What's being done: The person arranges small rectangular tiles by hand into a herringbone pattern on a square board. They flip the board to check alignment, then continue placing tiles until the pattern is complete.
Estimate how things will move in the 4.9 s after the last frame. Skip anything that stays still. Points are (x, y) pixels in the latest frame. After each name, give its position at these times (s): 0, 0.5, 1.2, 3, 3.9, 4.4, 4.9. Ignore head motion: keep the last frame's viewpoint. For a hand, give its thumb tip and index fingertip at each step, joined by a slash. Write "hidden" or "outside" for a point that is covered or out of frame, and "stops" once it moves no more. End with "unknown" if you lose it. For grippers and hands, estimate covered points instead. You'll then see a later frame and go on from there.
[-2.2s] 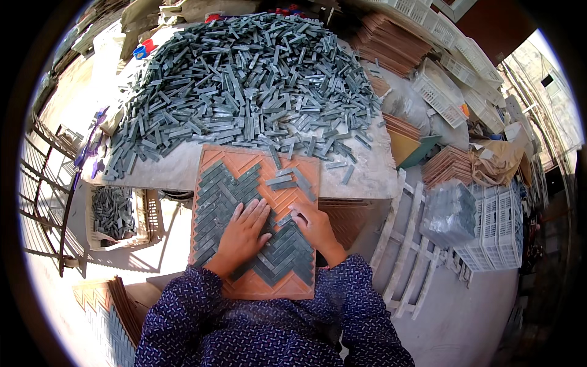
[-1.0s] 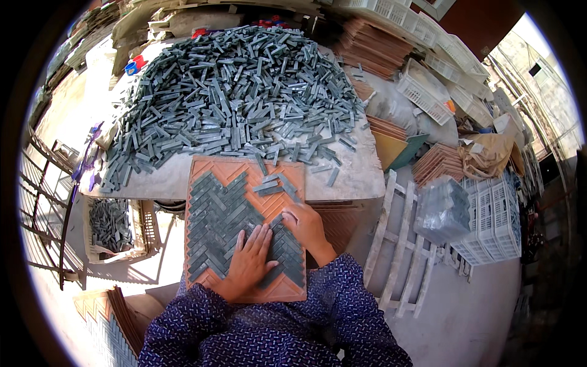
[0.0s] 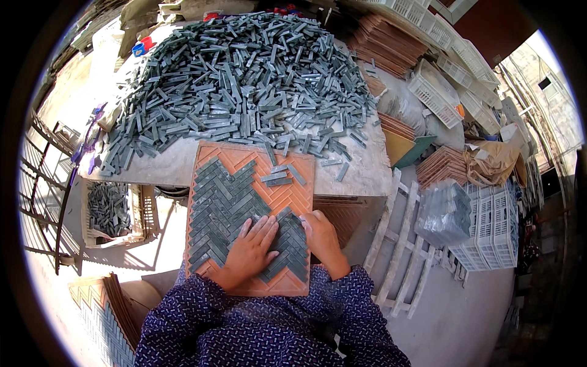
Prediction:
small gray-green rectangular tile: (296, 175) (296, 175) (297, 212) hidden hidden hidden hidden
small gray-green rectangular tile: (279, 183) (279, 183) (279, 183) (278, 210) hidden hidden hidden
small gray-green rectangular tile: (273, 177) (273, 177) (273, 177) (273, 177) (260, 193) (257, 195) hidden
right hand: (303, 225)/(303, 218) (299, 211)/(301, 206) (304, 214)/(303, 208) (286, 204)/(282, 198) (265, 201)/(265, 194) (259, 198)/(259, 193) (271, 176)/(272, 170)

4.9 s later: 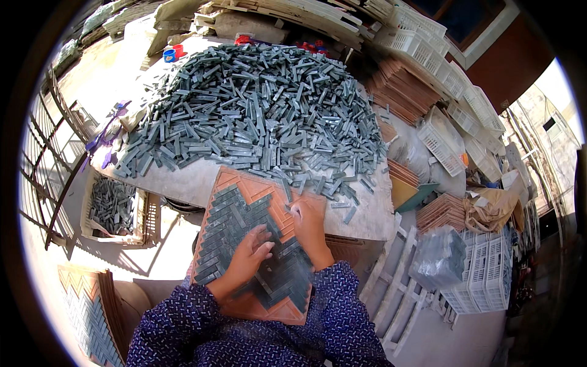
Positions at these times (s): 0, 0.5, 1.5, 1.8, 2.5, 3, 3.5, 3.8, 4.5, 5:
small gray-green rectangular tile: (294, 210) (269, 228) hidden hidden hidden hidden hidden hidden hidden hidden
small gray-green rectangular tile: (287, 191) (287, 191) (287, 191) (287, 191) (287, 188) (282, 210) hidden hidden hidden hidden
left hand: (271, 244)/(267, 227) (259, 224)/(266, 225) (192, 239)/(196, 231) (241, 264)/(246, 256) (268, 240)/(272, 217) unknown
right hand: (293, 211)/(294, 205) (270, 226)/(276, 220) (277, 220)/(279, 214) (277, 224)/(279, 216) (286, 194)/(291, 189) (277, 213)/(279, 207) (296, 197)/(301, 192) (314, 184)/(320, 180) (309, 223)/(308, 215) (314, 222)/(312, 209)

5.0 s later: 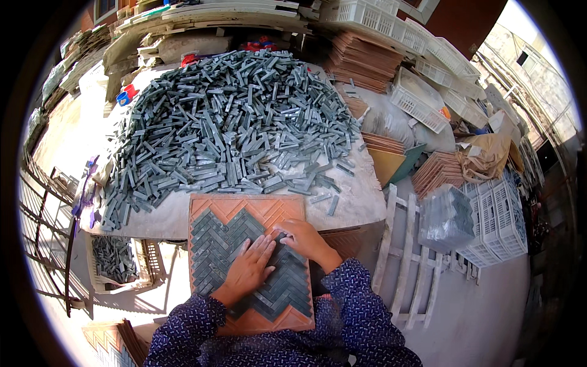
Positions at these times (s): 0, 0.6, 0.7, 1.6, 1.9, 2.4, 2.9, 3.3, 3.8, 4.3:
small gray-green rectangular tile: (333, 206) (333, 206) (333, 206) (333, 206) (336, 203) (316, 223) (296, 235) (297, 247) hidden hidden
left hand: (270, 267)/(272, 240) (281, 269)/(282, 245) stops
right hand: (283, 239)/(277, 227) (319, 192)/(319, 186) (321, 197)/(322, 192) (292, 220)/(296, 214) (335, 209)/(347, 205) (331, 226)/(328, 221) (316, 238)/(316, 238) (315, 247)/(315, 245) (313, 240)/(312, 237) (332, 205)/(334, 197)

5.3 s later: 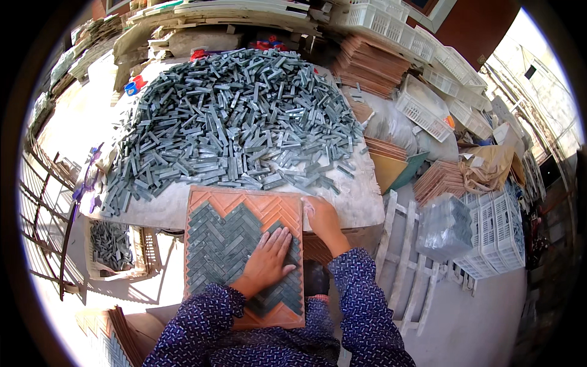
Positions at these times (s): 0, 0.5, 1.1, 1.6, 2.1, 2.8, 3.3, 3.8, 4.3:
small gray-green rectangular tile: (305, 204) (290, 221) (294, 219) hidden hidden hidden hidden hidden hidden
small gray-green rectangular tile: hidden hidden hidden (307, 193) (285, 200) (264, 226) (255, 252) (231, 244) (229, 243)
small gray-green rectangular tile: hidden hidden hidden hidden hidden hidden hidden (306, 200) (268, 222)
left hand: (294, 268)/(289, 235) (287, 271)/(281, 238) (284, 271)/(277, 241) (286, 271)/(280, 240) (280, 274)/(274, 243) unknown
right hand: (307, 210)/(304, 201) (288, 219)/(287, 211) (289, 217)/(287, 212) (301, 197)/(308, 190) (289, 207)/(288, 206) (270, 226)/(267, 223) (266, 247)/(263, 238) (298, 204)/(301, 197) (274, 216)/(270, 213)

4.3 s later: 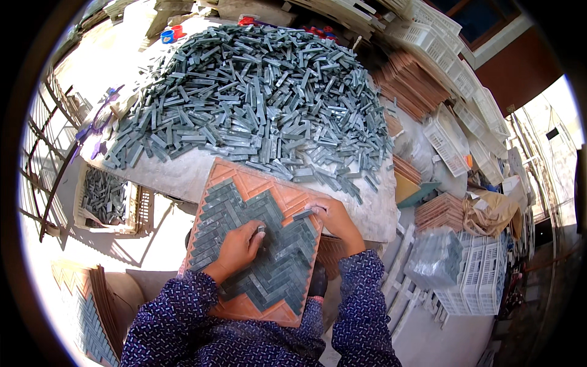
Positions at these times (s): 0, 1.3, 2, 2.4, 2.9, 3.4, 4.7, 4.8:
small gray-green rectangular tile: hidden (327, 174) (302, 206) (292, 211) (287, 214) hidden hidden hidden
right hand: (313, 209)/(309, 206) (327, 177)/(330, 167) (309, 203)/(305, 200) (299, 207)/(296, 203) (293, 210)/(292, 204) (294, 215)/(306, 200) (325, 220)/(327, 216) (323, 221)/(326, 217)

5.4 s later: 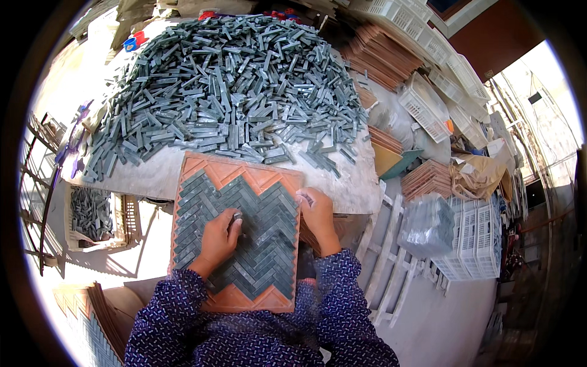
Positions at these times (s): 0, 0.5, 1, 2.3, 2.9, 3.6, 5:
orange herringbone template board: (237, 232) (237, 232) (237, 232) (237, 232) (237, 232) (236, 235) (241, 219)
small gray-green rectangular tile: (237, 216) (235, 211) (249, 261) (281, 235) (317, 184) stops
left hand: (240, 221)/(238, 214) (234, 216)/(236, 214) (223, 270)/(236, 263) (216, 263)/(220, 248) (170, 240)/(174, 233) (167, 260)/(166, 242) (226, 269)/(214, 248)
right hand: (299, 198)/(299, 194) (288, 224)/(290, 219) (250, 280)/(253, 271) (277, 242)/(280, 230) (283, 219)/(302, 189) (278, 262)/(298, 239) (332, 220)/(333, 207)

